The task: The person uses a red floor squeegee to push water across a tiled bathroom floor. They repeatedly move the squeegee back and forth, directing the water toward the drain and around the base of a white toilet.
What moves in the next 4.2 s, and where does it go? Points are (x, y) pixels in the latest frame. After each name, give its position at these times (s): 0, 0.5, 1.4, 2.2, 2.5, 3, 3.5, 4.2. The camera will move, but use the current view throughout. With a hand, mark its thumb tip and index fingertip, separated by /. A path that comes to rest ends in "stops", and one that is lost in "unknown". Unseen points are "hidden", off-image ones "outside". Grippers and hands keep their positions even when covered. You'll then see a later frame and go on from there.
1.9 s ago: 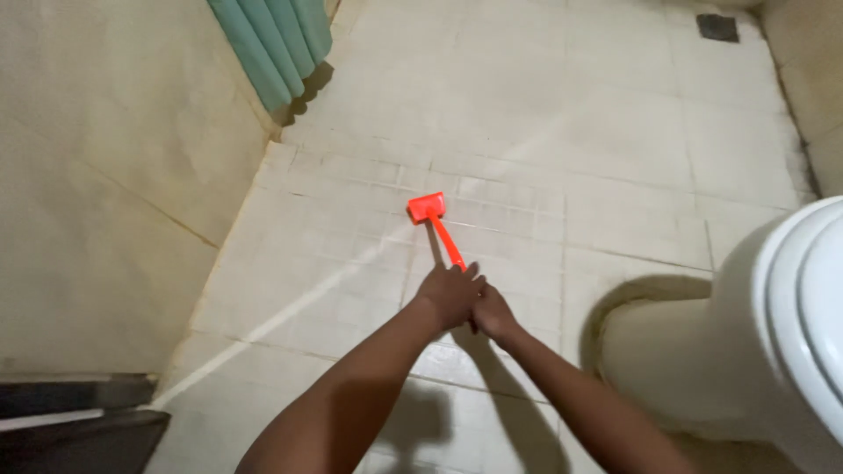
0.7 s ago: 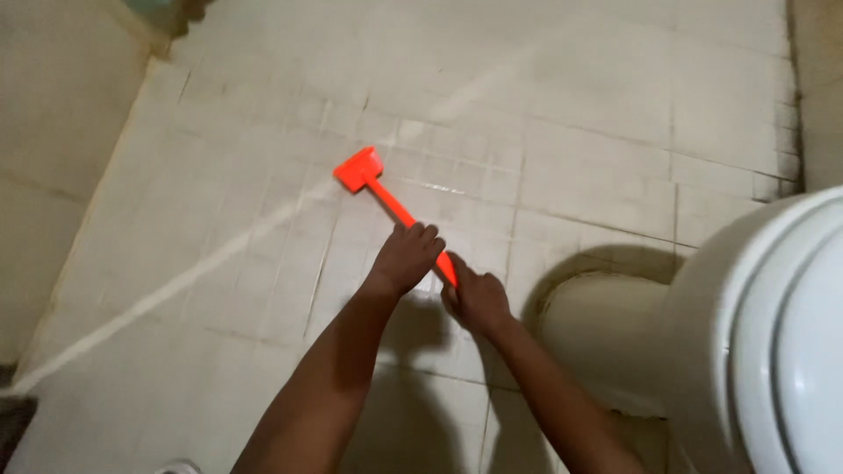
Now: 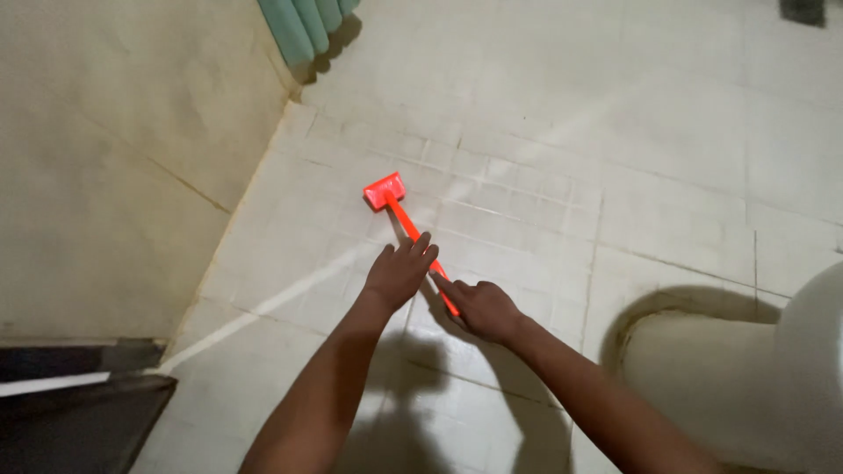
red long-handled floor squeegee: (404, 221) (391, 232) (396, 218) (358, 210) (358, 209) (367, 224) (367, 226) (369, 203)
left hand: (415, 271)/(428, 249) (395, 275)/(415, 249) (416, 255)/(424, 240) (364, 263)/(374, 239) (360, 258)/(373, 225) (361, 270)/(376, 238) (359, 269)/(369, 235) (371, 263)/(376, 222)
right hand: (450, 309)/(436, 272) (437, 323)/(414, 281) (437, 326)/(436, 275) (374, 276)/(375, 292) (387, 274)/(381, 291) (394, 293)/(387, 309) (385, 286)/(381, 307) (389, 248)/(385, 265)

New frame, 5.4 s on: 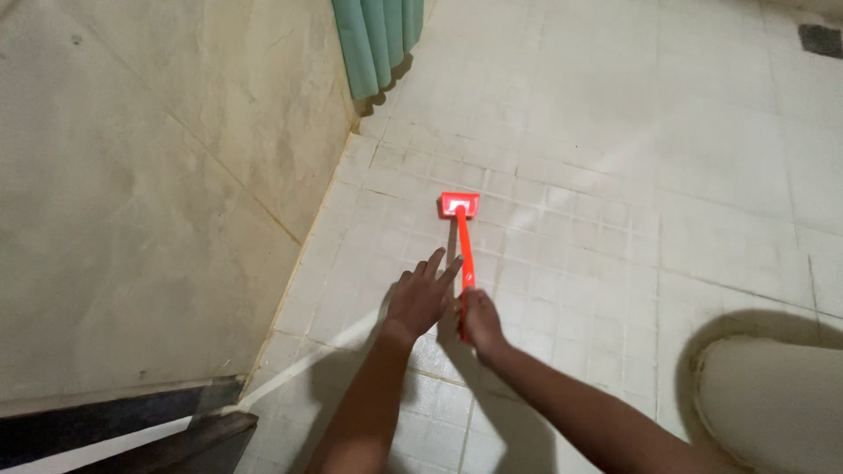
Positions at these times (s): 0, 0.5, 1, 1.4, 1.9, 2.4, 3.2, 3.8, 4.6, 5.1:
red long-handled floor squeegee: (465, 242) (454, 256) (458, 263) (471, 239) (470, 232) (438, 235) (411, 185) (409, 177) (422, 238) (464, 221)
left hand: (442, 295)/(457, 256) (434, 299)/(453, 259) (434, 300)/(445, 263) (431, 303)/(450, 263) (426, 301)/(445, 262) (431, 295)/(441, 254) (423, 266)/(415, 223) (411, 279)/(415, 242) (415, 298)/(425, 260) (416, 294)/(429, 250)
right hand: (470, 288)/(461, 301) (448, 316)/(434, 327) (444, 324)/(438, 340) (468, 287)/(456, 307) (473, 273)/(462, 295) (454, 291)/(449, 314) (434, 230)/(438, 259) (430, 218)/(432, 249) (454, 288)/(467, 315) (484, 266)/(487, 293)

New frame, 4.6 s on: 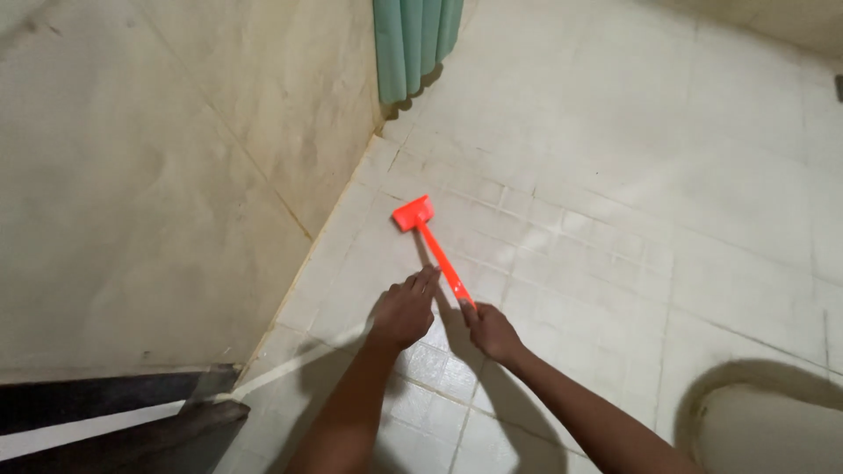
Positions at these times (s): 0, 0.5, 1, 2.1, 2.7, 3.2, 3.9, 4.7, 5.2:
red long-handled floor squeegee: (435, 248) (479, 235) (431, 247) (409, 249) (451, 239) (445, 239) (520, 258) (485, 263) (437, 251)
left hand: (422, 306)/(436, 269) (423, 302)/(442, 260) (431, 309)/(441, 269) (416, 299)/(427, 267) (427, 302)/(430, 270) (438, 304)/(443, 270) (497, 321)/(522, 291) (477, 322)/(494, 291) (443, 320)/(451, 283)
right hand: (462, 301)/(471, 330) (494, 282)/(494, 310) (442, 305)/(437, 323) (434, 297)/(435, 319) (455, 287)/(450, 309) (464, 283)/(461, 306) (515, 308)/(502, 325) (501, 323)/(489, 341) (459, 306)/(455, 328)

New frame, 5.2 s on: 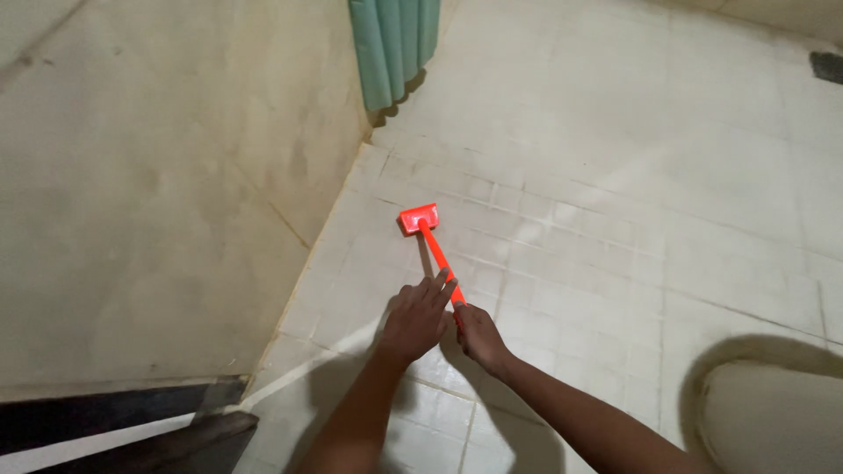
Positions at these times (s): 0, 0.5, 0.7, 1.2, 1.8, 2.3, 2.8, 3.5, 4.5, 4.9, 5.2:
red long-handled floor squeegee: (435, 249) (401, 228) (395, 247) (399, 239) (410, 247) (442, 242) (450, 248) (479, 245) (479, 266) (476, 267) (461, 258)
left hand: (445, 316)/(451, 279) (413, 296)/(414, 258) (409, 307)/(411, 266) (406, 303)/(408, 265) (411, 303)/(418, 263) (422, 308)/(437, 268) (434, 309)/(447, 270) (443, 314)/(460, 274) (454, 312)/(472, 273) (459, 320)/(472, 277) (448, 312)/(468, 281)
right hand: (460, 302)/(457, 324) (423, 270)/(413, 293) (423, 303)/(422, 326) (421, 288)/(416, 314) (436, 299)/(436, 322) (462, 286)/(458, 307) (470, 302)/(462, 322) (487, 291)/(477, 311) (476, 325)/(458, 346) (459, 323)/(447, 342) (464, 315)/(449, 334)

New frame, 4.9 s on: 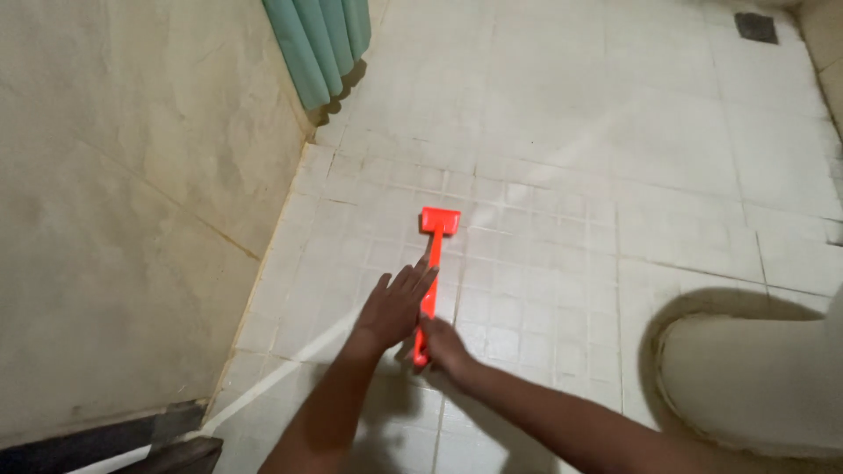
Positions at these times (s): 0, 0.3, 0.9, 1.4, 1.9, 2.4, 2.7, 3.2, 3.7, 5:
red long-handled floor squeegee: (435, 254) (418, 247) (387, 255) (364, 259) (353, 256) (350, 246) (365, 257) (405, 265) (410, 253) (376, 238)
left hand: (422, 309)/(429, 265) (411, 303)/(425, 269) (406, 301)/(407, 273) (370, 303)/(382, 274) (356, 299)/(365, 265) (352, 285)/(360, 250) (363, 295)/(374, 259) (401, 298)/(411, 256) (406, 291)/(397, 252) (383, 288)/(387, 253)
right hand: (424, 311)/(415, 332) (427, 303)/(415, 324) (422, 304)/(417, 323) (411, 331)/(411, 348) (388, 350)/(390, 304) (402, 343)/(382, 305) (409, 349)/(388, 315) (430, 325)/(400, 305) (435, 313)/(411, 288) (416, 299)/(413, 317)

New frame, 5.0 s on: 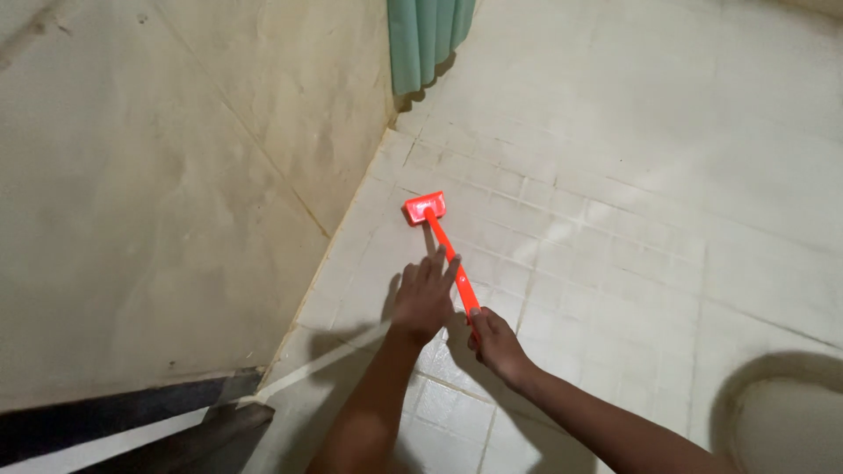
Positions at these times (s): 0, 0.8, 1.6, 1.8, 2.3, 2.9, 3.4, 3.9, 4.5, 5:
red long-handled floor squeegee: (444, 241) (432, 219) (434, 242) (439, 218) (460, 258) (508, 268) (524, 256) (577, 272) (551, 250) (432, 235)
left hand: (443, 293)/(454, 258) (433, 293)/(430, 257) (431, 297)/(434, 261) (429, 304)/(442, 265) (448, 310)/(469, 272) (470, 307)/(496, 268) (492, 323)/(524, 287) (543, 340)/(585, 313) (525, 312)/(561, 278) (430, 306)/(447, 259)
right hand: (475, 310)/(468, 327) (448, 295)/(442, 316) (459, 319)/(455, 343) (470, 275)/(468, 302) (500, 326)/(495, 349) (499, 333)/(480, 357) (531, 330)/(520, 346) (568, 351)/(554, 366) (550, 318)/(538, 339) (453, 297)/(451, 321)

